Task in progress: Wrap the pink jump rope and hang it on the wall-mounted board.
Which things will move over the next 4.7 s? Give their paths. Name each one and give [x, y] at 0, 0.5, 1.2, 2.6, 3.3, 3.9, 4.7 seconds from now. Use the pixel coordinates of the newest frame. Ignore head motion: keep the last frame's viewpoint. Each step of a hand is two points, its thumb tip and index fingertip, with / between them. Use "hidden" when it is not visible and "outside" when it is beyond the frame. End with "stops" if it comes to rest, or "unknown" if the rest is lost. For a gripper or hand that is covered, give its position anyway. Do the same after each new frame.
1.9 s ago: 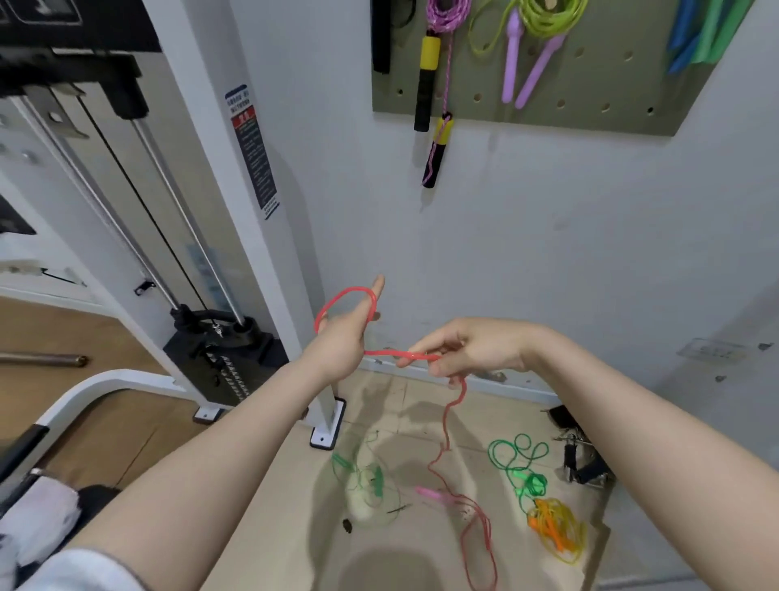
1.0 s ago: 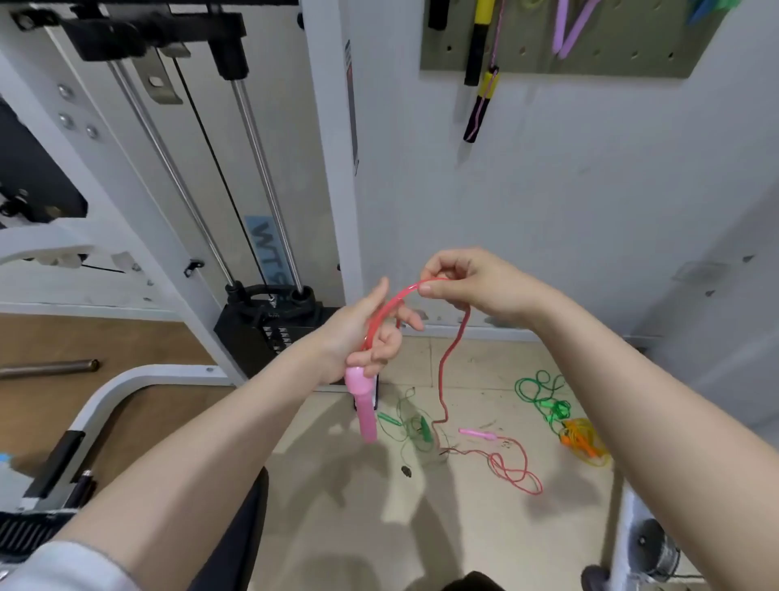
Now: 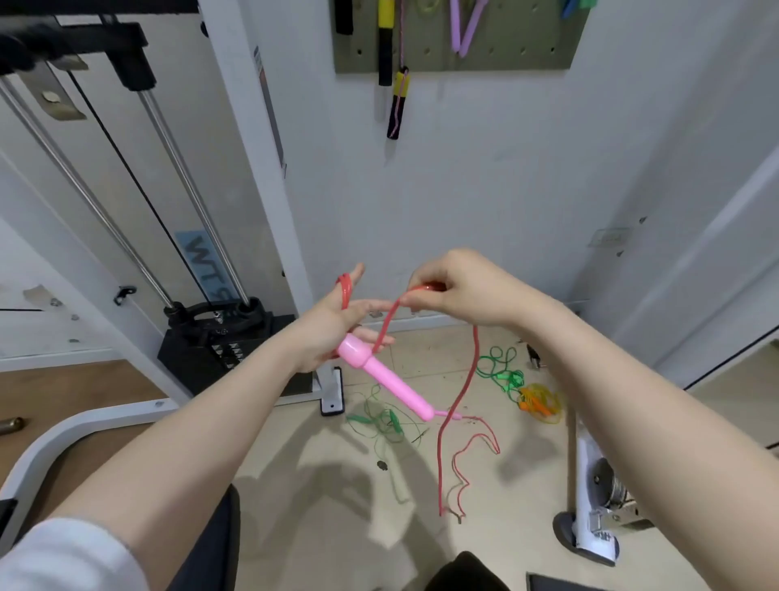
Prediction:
pink jump rope: [387, 347] [361, 346] [359, 339] [305, 299] [395, 390] [352, 354] [342, 388]
left hand: [373, 301]/[360, 260] [400, 281]/[428, 333] [356, 276]/[330, 231] [280, 227]/[249, 201] [410, 327]/[466, 337] [368, 316]/[384, 242] [378, 327]/[414, 340]
right hand: [397, 301]/[409, 312] [397, 286]/[417, 304] [398, 362]/[389, 366] [424, 376]/[429, 379] [411, 270]/[424, 285] [381, 319]/[384, 359] [355, 302]/[373, 304]

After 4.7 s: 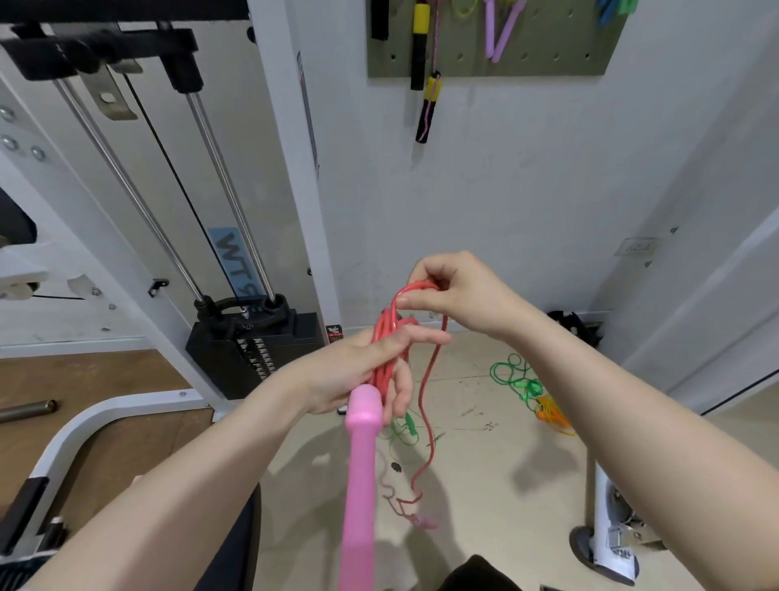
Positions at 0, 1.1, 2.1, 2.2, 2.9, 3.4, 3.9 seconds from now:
pink jump rope: [380, 384] [356, 319] [384, 360] [382, 360] [376, 350] [369, 343] [379, 360]
left hand: [419, 325]/[450, 340] [357, 296]/[329, 244] [425, 360]/[455, 335] [423, 353]/[453, 299] [405, 323]/[378, 261] [403, 318]/[415, 313] [405, 309]/[421, 344]
right hand: [393, 301]/[411, 303] [407, 379]/[399, 389] [404, 289]/[416, 306] [399, 306]/[383, 315] [404, 396]/[415, 396] [393, 370]/[423, 377] [380, 297]/[361, 284]

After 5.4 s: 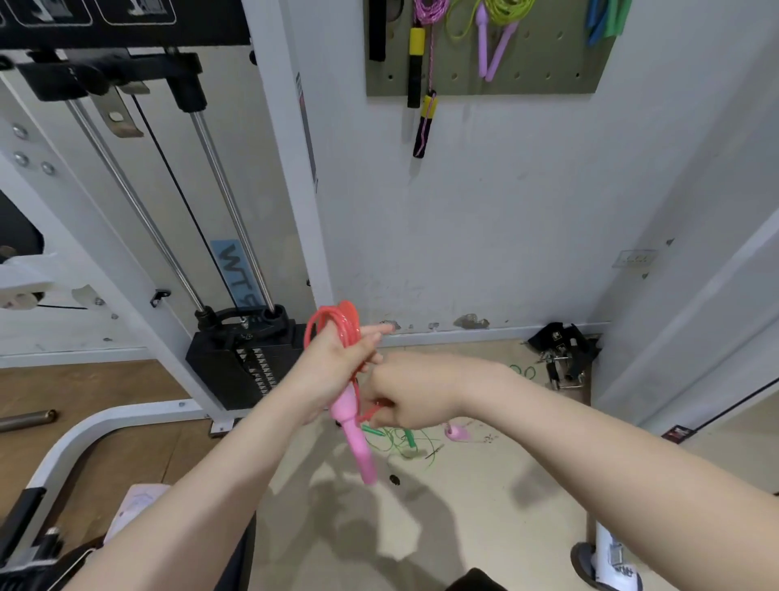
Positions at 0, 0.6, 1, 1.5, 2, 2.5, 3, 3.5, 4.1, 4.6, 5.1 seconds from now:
pink jump rope: [344, 359] [386, 381] [340, 358] [392, 395] [367, 362] [362, 338] [381, 339] [359, 330] [354, 341] [384, 329] [396, 326]
left hand: [375, 339]/[385, 333] [399, 340]/[437, 335] [349, 321]/[341, 295] [391, 328]/[442, 371] [374, 310]/[381, 289] [372, 313]/[367, 340] [367, 301]/[379, 298] [335, 302]/[347, 296] [340, 321]/[354, 314] [369, 309]/[388, 309] [379, 294]/[396, 285]
right hand: [375, 412]/[392, 418] [395, 306]/[408, 323] [405, 423]/[384, 415] [395, 323]/[427, 312] [390, 380]/[368, 367] [364, 311]/[365, 342] [389, 307]/[391, 318] [420, 383]/[418, 374] [400, 291]/[407, 284] [383, 321]/[427, 264] [438, 283]/[397, 333]

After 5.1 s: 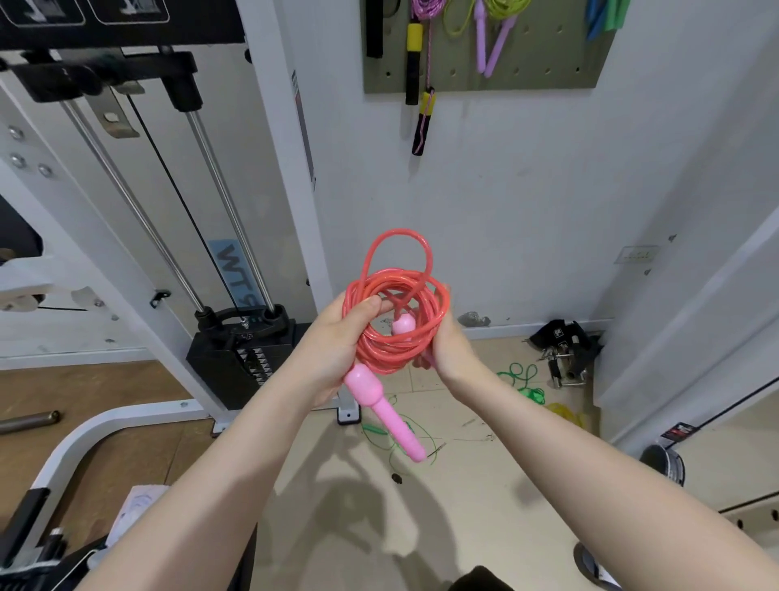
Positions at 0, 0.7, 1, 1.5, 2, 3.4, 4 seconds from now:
pink jump rope: [393, 325] [389, 286] [401, 260] [442, 218] [504, 93] outside outside
left hand: [376, 294]/[393, 284] [378, 260]/[390, 250] [380, 247]/[389, 253] [430, 209]/[441, 207] [498, 81]/[503, 74] outside outside
right hand: [435, 282]/[395, 332] [393, 246]/[373, 268] [403, 258]/[405, 247] [451, 210]/[451, 194] [516, 72]/[511, 65] outside outside

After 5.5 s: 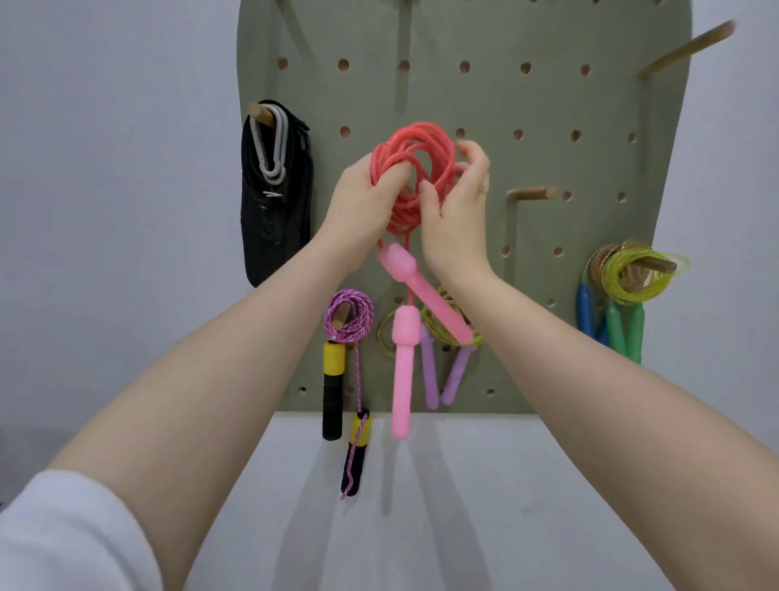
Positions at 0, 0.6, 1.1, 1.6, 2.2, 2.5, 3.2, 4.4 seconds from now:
pink jump rope: [411, 201] [424, 243] [418, 224] [411, 209] [403, 229] [410, 225] [414, 223] [415, 220]
left hand: [406, 168]/[415, 173] [468, 258]/[448, 227] [412, 206]/[406, 195] [392, 175]/[387, 121] [389, 200]/[409, 159] [410, 227]/[403, 160] [401, 206]/[403, 155] [387, 197]/[398, 157]
right hand: [428, 188]/[454, 150] [434, 208]/[415, 218] [435, 172]/[438, 164] [424, 167]/[416, 155] [414, 188]/[431, 146] [435, 204]/[437, 193] [430, 233]/[420, 233] [377, 277]/[378, 282]

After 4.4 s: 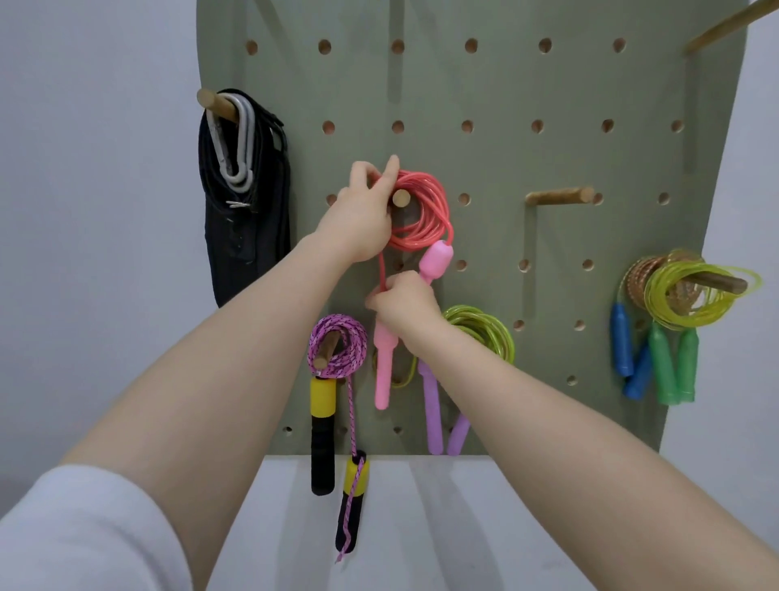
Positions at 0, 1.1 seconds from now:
pink jump rope: [414, 232] [407, 217]
left hand: [380, 205]/[392, 156] [387, 199]/[379, 206]
right hand: [370, 299]/[371, 305] [396, 175]/[368, 179]

